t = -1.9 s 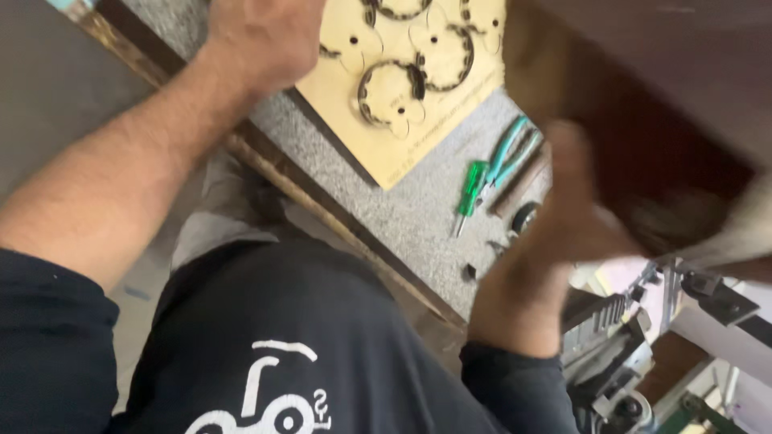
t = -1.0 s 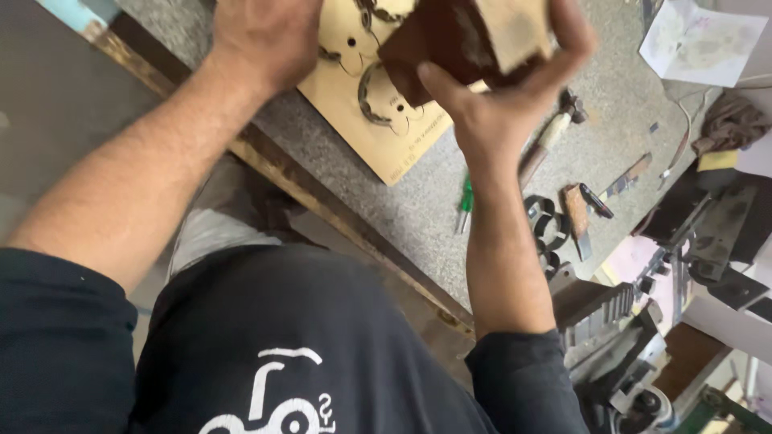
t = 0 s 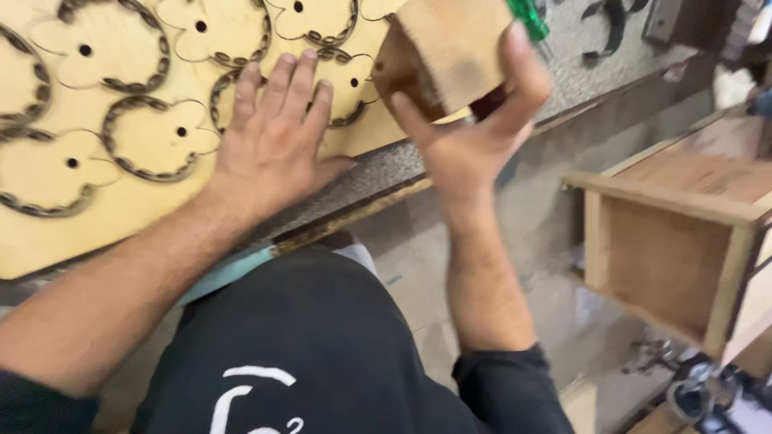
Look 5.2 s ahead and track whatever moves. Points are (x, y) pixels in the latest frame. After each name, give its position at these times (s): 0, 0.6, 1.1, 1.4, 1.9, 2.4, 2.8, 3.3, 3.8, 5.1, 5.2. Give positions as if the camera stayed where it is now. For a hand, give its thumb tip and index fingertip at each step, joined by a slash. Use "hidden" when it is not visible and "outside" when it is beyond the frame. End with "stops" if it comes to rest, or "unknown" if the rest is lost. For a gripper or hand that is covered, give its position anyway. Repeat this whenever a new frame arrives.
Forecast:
wooden block with dark red side: (444, 58) (537, 83) (623, 137) (637, 98) (637, 108) (590, 124) (525, 73) (508, 65) (532, 60) (383, 18) outside
left hand: (343, 163)/(321, 77) (348, 163)/(326, 79) (348, 158)/(326, 77) (347, 157)/(324, 75) (347, 155)/(324, 73) (347, 152)/(324, 73) (349, 152)/(326, 72) (347, 151)/(325, 69) (343, 154)/(319, 72) (281, 119)/(242, 94) (283, 122)/(246, 94)
right hand: (408, 85)/(558, 23) (470, 116)/(623, 117) (522, 138)/(646, 149) (558, 106)/(715, 73) (529, 127)/(671, 145) (519, 163)/(660, 168) (481, 112)/(629, 91) (450, 109)/(589, 86) (467, 108)/(624, 88) (384, 51)/outside (380, 51)/outside

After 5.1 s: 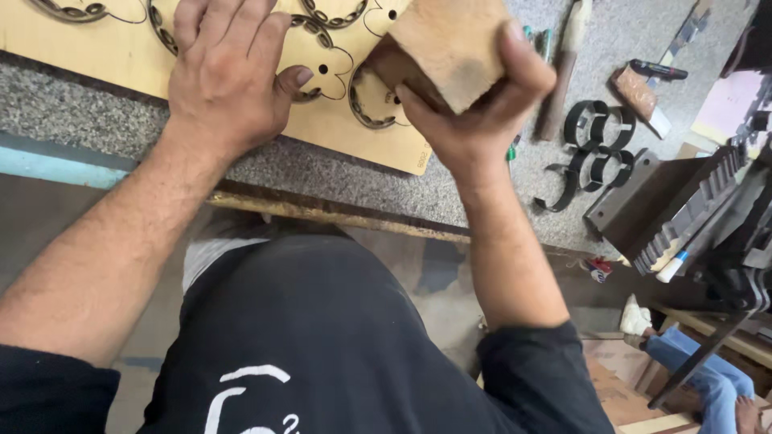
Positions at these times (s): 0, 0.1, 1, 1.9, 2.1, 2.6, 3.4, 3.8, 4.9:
wooden block with dark red side: (440, 51) (439, 27) (377, 53) (418, 90) (462, 126) (398, 47) hidden hidden outside
teal-handled cutting pliers: (538, 43) (538, 43) (538, 43) (538, 43) (538, 43) (538, 43) (538, 43) (538, 43) (528, 131)
left hand: (295, 74)/(277, 28) (294, 78)/(280, 30) (285, 68)/(279, 20) (288, 55)/(274, 21) (283, 54)/(272, 14) (276, 58)/(270, 9) (267, 61)/(261, 20) (257, 55)/(253, 22) (326, 66)/(320, 21)
right hand: (421, 79)/(535, 31) (417, 77)/(535, 6) (389, 118)/(490, 49) (411, 145)/(528, 110) (405, 151)/(502, 83) (386, 75)/(518, 25) unknown

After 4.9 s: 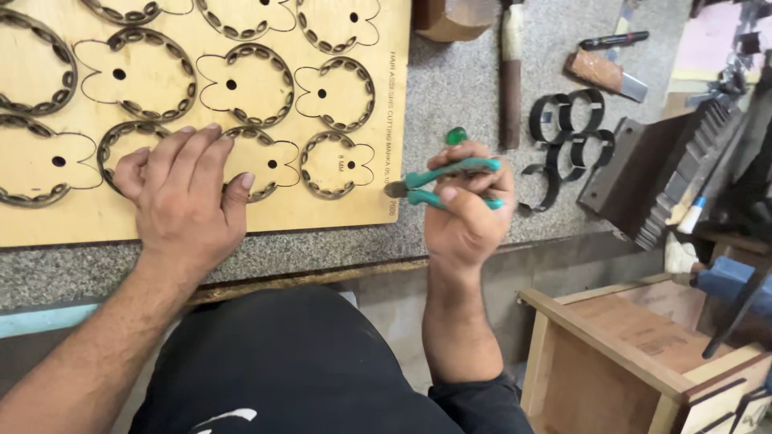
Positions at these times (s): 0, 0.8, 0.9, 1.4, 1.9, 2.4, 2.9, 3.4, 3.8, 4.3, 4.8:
teal-handled cutting pliers: (440, 184) (408, 177) (401, 169) (397, 144) (383, 143) (361, 145) (375, 165) (406, 190) (383, 193) (361, 195) (357, 194)
left hand: (245, 177)/(225, 145) (275, 184)/(260, 153) (275, 184)/(261, 153) (272, 180)/(261, 156) (272, 179)/(264, 156) (266, 180)/(261, 151) (264, 180)/(259, 150) (265, 178)/(266, 143) (267, 176)/(267, 147) (264, 176)/(262, 148) (265, 179)/(262, 139)
right hand: (452, 196)/(476, 187) (434, 199)/(455, 185) (430, 197)/(452, 180) (433, 187)/(454, 156) (420, 187)/(441, 156) (401, 190)/(417, 151) (415, 202)/(430, 165) (433, 229)/(453, 195) (398, 228)/(423, 195) (371, 231)/(402, 197) (365, 223)/(394, 185)

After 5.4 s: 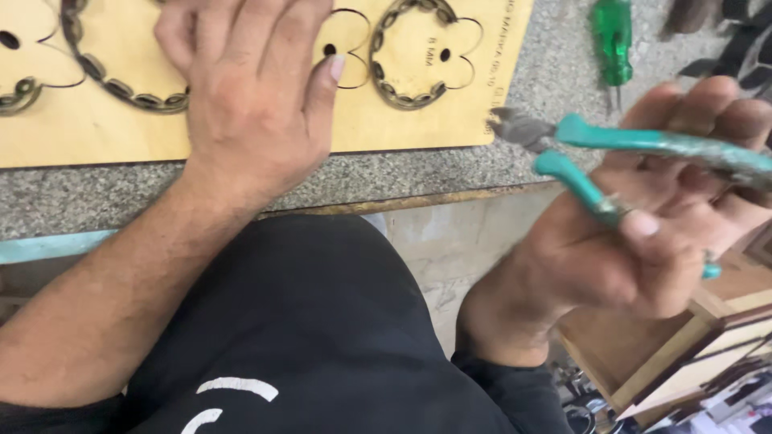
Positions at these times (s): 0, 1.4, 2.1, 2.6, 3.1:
teal-handled cutting pliers: (609, 159) (666, 108) (588, 10) stops
left hand: (312, 80)/(317, 9) (320, 67)/(323, 11) outside outside outside
right hand: (629, 207)/(750, 141) (697, 118)/outside outside (724, 26)/(751, 8) outside

